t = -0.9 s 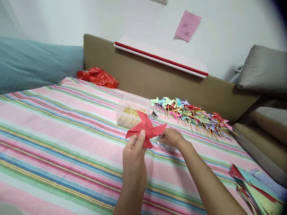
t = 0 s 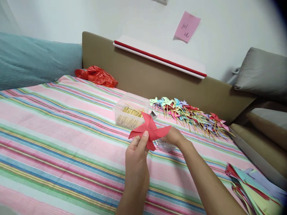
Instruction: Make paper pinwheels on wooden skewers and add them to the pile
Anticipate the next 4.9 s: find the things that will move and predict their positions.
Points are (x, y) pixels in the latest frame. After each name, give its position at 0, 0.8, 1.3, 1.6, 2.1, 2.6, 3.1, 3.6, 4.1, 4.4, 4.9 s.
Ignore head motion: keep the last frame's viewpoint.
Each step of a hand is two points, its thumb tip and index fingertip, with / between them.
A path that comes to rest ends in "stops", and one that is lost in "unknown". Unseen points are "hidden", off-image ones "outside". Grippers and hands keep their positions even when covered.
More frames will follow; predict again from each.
red paper pinwheel: (148, 131) (159, 132) (166, 135) (167, 136) (187, 152) (195, 156) (198, 160) (199, 162) stops
small metal pin: hidden hidden hidden hidden (212, 169) (207, 169) (204, 169) (204, 170) (207, 169) stops
left hand: (149, 131)/(148, 132) (162, 133)/(156, 136) (168, 137)/(162, 139) (170, 138)/(165, 141) (190, 154)/(184, 159) (197, 161)/(189, 165) (202, 165)/(194, 169) (200, 167)/(191, 169) stops
right hand: (159, 134)/(161, 133) (195, 178)/(188, 163) (186, 179)/(187, 166) (199, 176)/(194, 169) (218, 171)/(211, 169) (213, 172)/(205, 173) (209, 172)/(203, 172) (209, 172)/(203, 173) (211, 171)/(207, 173) stops

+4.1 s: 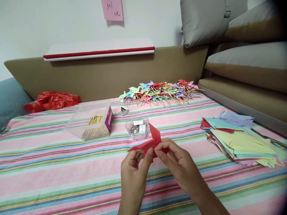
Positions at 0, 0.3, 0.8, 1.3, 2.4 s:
left hand: (153, 149)/(150, 156) (152, 149)/(150, 155) (152, 149)/(150, 155) (153, 151)/(152, 152) (153, 152)/(153, 149)
right hand: (157, 150)/(156, 153) (157, 149)/(155, 153) (158, 150)/(156, 154) (159, 149)/(158, 139) (158, 150)/(152, 145)

